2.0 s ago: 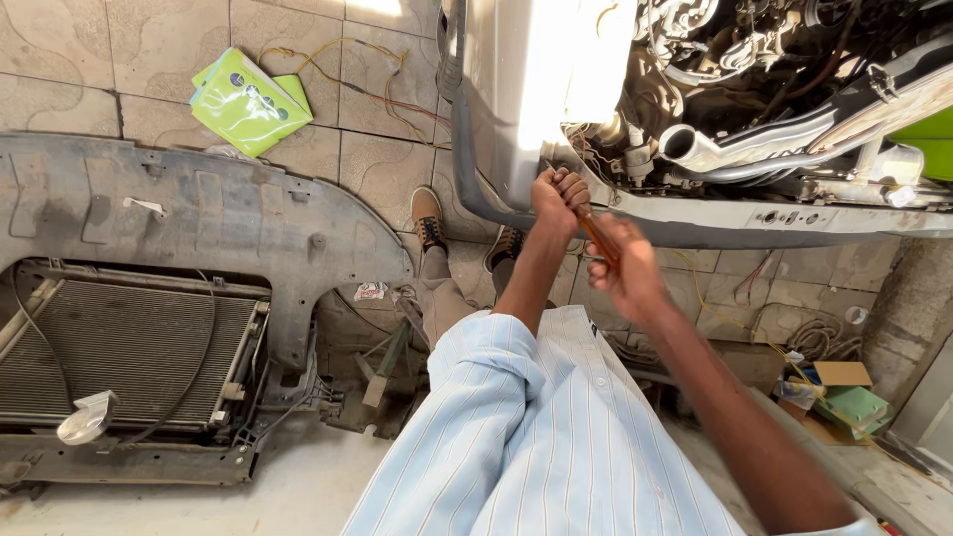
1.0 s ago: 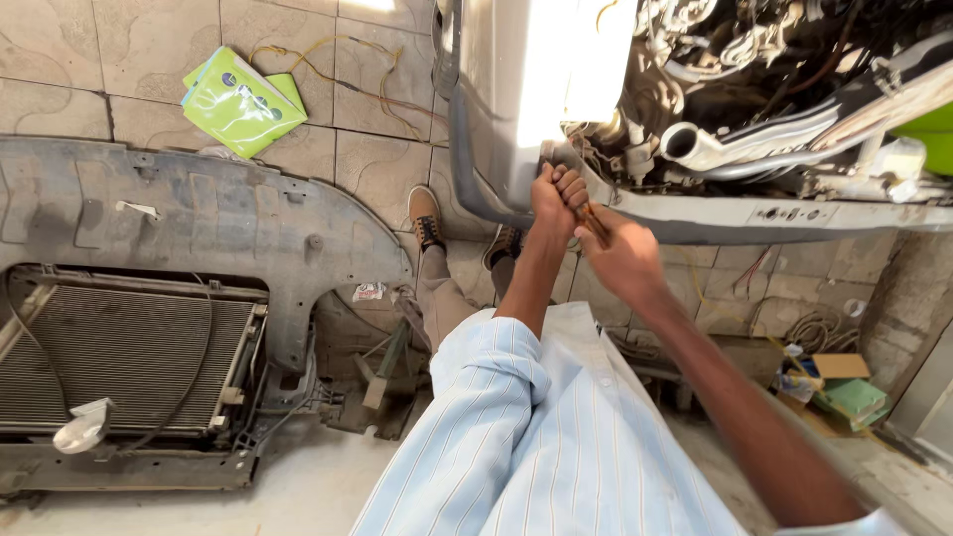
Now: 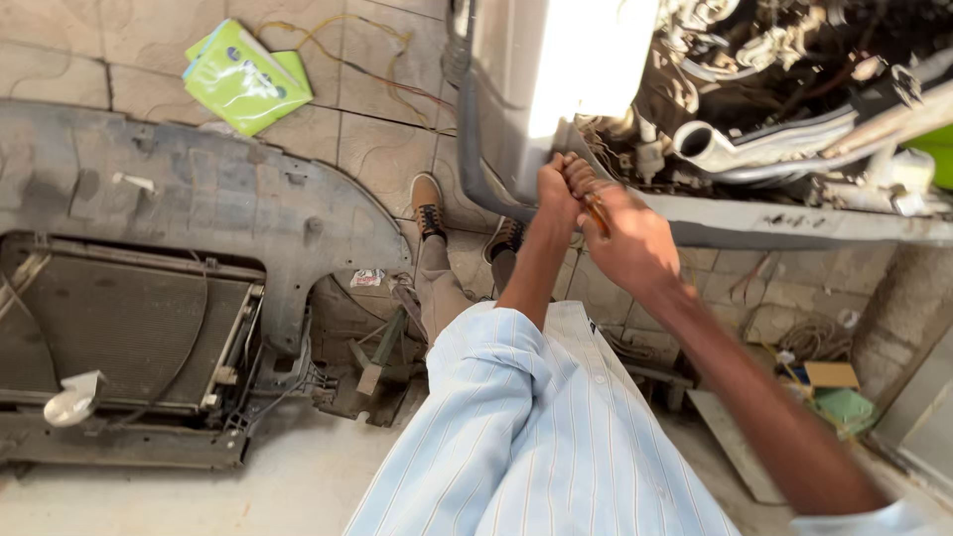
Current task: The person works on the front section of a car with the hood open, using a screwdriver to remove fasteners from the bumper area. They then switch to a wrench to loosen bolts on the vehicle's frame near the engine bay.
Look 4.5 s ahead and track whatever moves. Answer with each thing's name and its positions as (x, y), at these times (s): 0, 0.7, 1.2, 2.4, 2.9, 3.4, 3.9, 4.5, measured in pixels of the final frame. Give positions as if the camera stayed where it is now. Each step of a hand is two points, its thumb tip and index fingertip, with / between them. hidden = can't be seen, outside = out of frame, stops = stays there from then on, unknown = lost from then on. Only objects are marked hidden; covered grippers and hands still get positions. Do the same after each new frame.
orange-handled screwdriver: (593, 204) (590, 193) (578, 203) (591, 217) (608, 197) (614, 76) (611, 64) (620, 51)
left hand: (552, 152)/(563, 165) (548, 155)/(557, 165) (557, 165)/(568, 171) (570, 166)/(580, 179) (586, 141)/(599, 155) (595, 49)/(613, 60) (599, 21)/(619, 29) (603, 17)/(624, 29)
right hand: (592, 220)/(602, 186) (603, 227)/(602, 191) (592, 217)/(599, 197) (597, 254)/(607, 222) (641, 229)/(634, 214) (643, 113)/(644, 103) (626, 72)/(649, 52) (628, 78)/(638, 65)

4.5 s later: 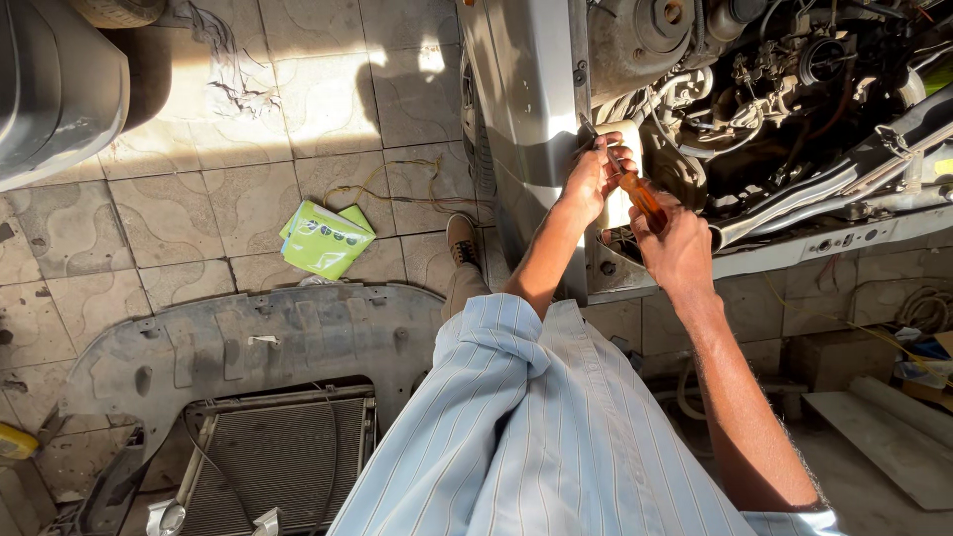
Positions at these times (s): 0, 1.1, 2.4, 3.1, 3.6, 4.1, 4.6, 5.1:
orange-handled screwdriver: (622, 174) (617, 159) (615, 122) (616, 124) (620, 136) (614, 126) (612, 126) (611, 117)
left hand: (599, 137)/(620, 140) (595, 135)/(613, 135) (589, 113)/(616, 111) (585, 107)/(589, 110) (556, 123)/(585, 132) (575, 118)/(575, 128) (577, 109)/(580, 120) (576, 100)/(578, 110)
right hand: (636, 216)/(642, 200) (635, 214)/(639, 176) (593, 145)/(628, 159) (617, 134)/(615, 115) (620, 135)/(625, 138) (595, 131)/(611, 133) (603, 143)/(622, 142) (642, 126)/(621, 110)

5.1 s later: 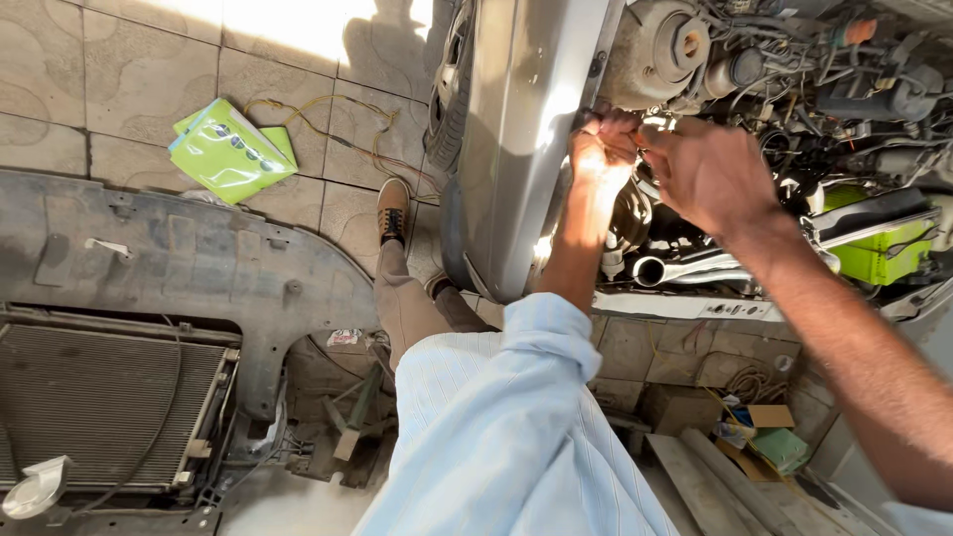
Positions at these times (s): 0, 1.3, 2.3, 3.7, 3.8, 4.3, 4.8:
orange-handled screwdriver: (637, 137) (647, 136) (641, 320) (725, 446) (735, 437) (790, 390) (870, 374)
left hand: (600, 107)/(600, 118) (587, 132)/(595, 117) (648, 254)/(652, 267) (726, 405)/(717, 410) (738, 398)/(730, 404) (786, 350)/(774, 354) (855, 345)/(847, 344)
right hand: (676, 158)/(657, 134) (679, 149)/(698, 133) (645, 368)/(641, 353) (737, 471)/(715, 468) (743, 454)/(720, 455) (811, 405)/(787, 404) (894, 393)/(866, 387)

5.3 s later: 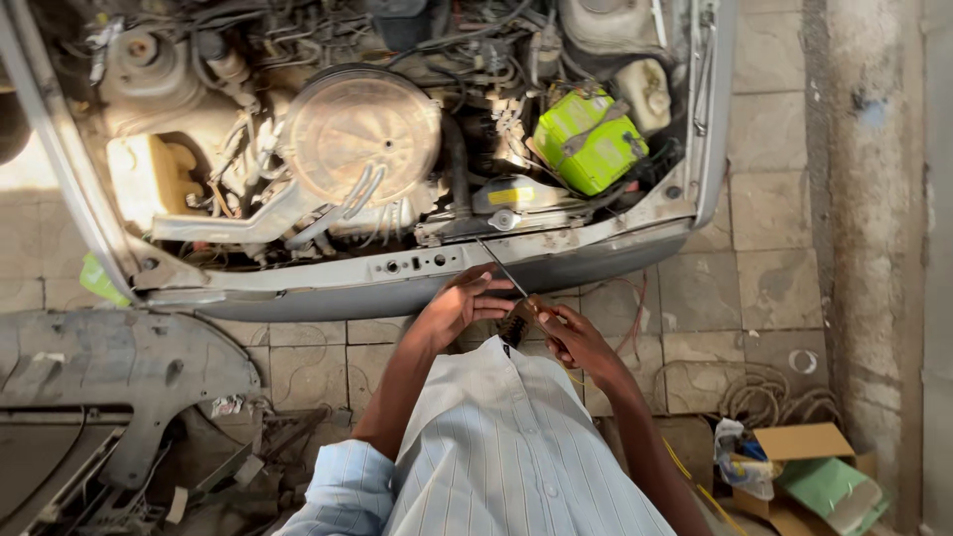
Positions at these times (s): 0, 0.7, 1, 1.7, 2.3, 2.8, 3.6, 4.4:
orange-handled screwdriver: (529, 302) (494, 308) (506, 313) (652, 261) (593, 255) (575, 255) (572, 269) (660, 235)
left hand: (486, 278)/(494, 268) (452, 288)/(471, 283) (463, 290)/(483, 283) (537, 263)/(547, 260) (461, 399)/(458, 399) (434, 341)/(431, 340) (401, 276)/(386, 262) (521, 268)/(506, 253)
right hand: (543, 318)/(538, 323) (502, 336)/(504, 340) (511, 336)/(510, 341) (655, 274)/(660, 296) (601, 266)/(607, 281) (578, 275)/(578, 289) (572, 283)/(575, 298) (671, 247)/(660, 261)

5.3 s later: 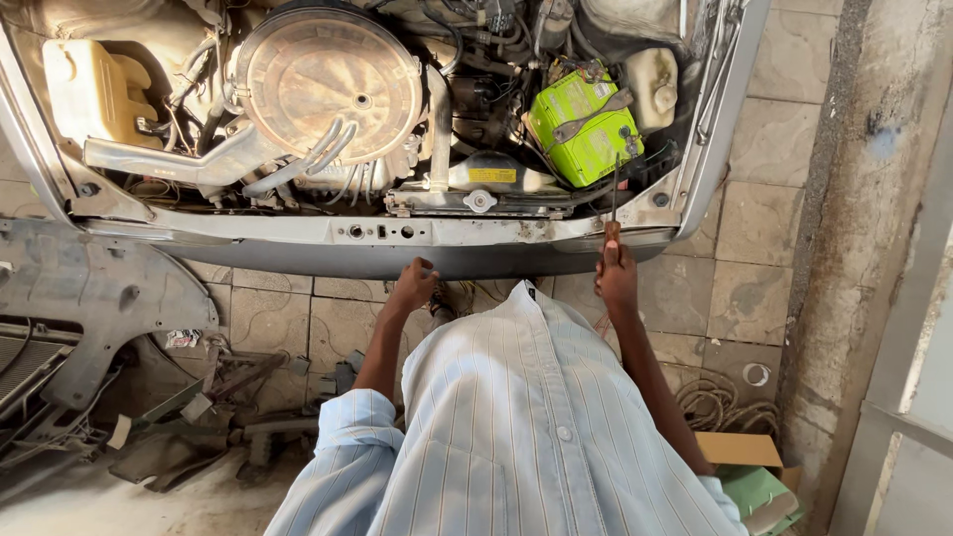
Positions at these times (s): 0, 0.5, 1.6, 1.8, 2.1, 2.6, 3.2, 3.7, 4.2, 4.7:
orange-handled screwdriver: (614, 222) (671, 261) (713, 267) (715, 273) (712, 262) (604, 225) (469, 228) (453, 258) (436, 268) (420, 271)
left hand: (436, 273)/(427, 265) (565, 199)/(566, 185) (595, 158)/(587, 148) (593, 158)/(586, 149) (588, 164)/(586, 150) (467, 237)/(462, 243) (230, 193)/(207, 174) (206, 160)/(181, 116) (240, 149)/(212, 116) (293, 184)/(267, 159)
right hand: (609, 241)/(599, 254) (675, 281)/(655, 288) (720, 288)/(698, 296) (721, 293)/(700, 300) (716, 282)/(697, 289) (615, 243)/(615, 253) (474, 230)/(474, 248) (450, 274)/(453, 279) (435, 287)/(447, 289) (418, 292)/(420, 298)

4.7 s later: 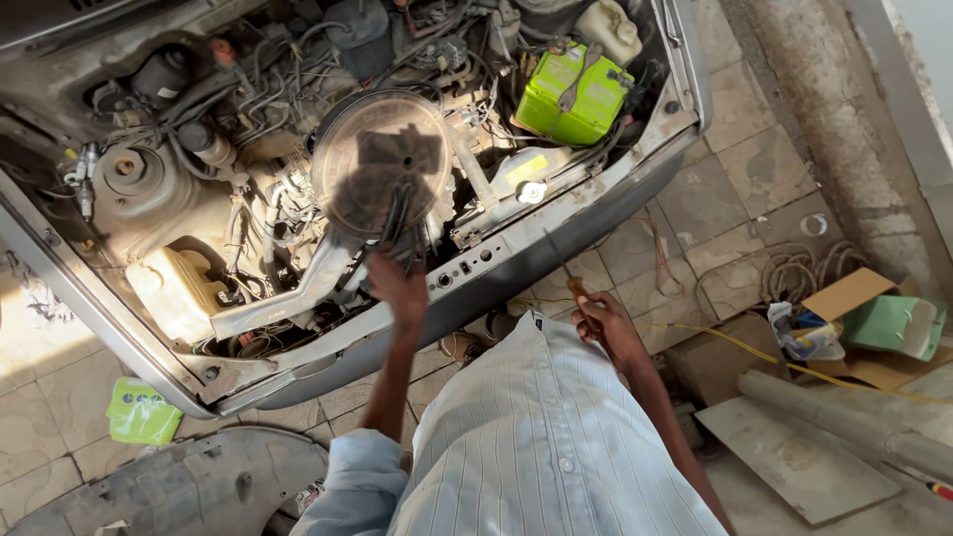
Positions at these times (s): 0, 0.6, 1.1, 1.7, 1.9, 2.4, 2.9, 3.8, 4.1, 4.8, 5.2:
orange-handled screwdriver: (573, 281) (480, 298) (518, 293) (546, 384) (556, 402) (568, 326) (587, 219) (612, 74) (638, 69) stops
small silver wrench: hidden hidden hidden outside outside outside (818, 20) (904, 219) (788, 167) (553, 235) (513, 229)
left hand: (418, 262)/(389, 249) (499, 281)/(502, 296) (545, 279)/(547, 292) (550, 355)/(558, 374) (562, 372)/(571, 384) (587, 295)/(590, 312) (636, 127)/(614, 111) (653, 76)/(639, 47) (650, 149)/(634, 133) (515, 237)/(519, 247) (425, 286)/(410, 279)
right hand: (583, 300)/(583, 306) (671, 165)/(666, 162) (739, 0)/outside outside outside outside (815, 22)/(800, 26) (900, 213)/(880, 223) (786, 167)/(780, 160) (566, 240)/(563, 255) (524, 237)/(521, 247)

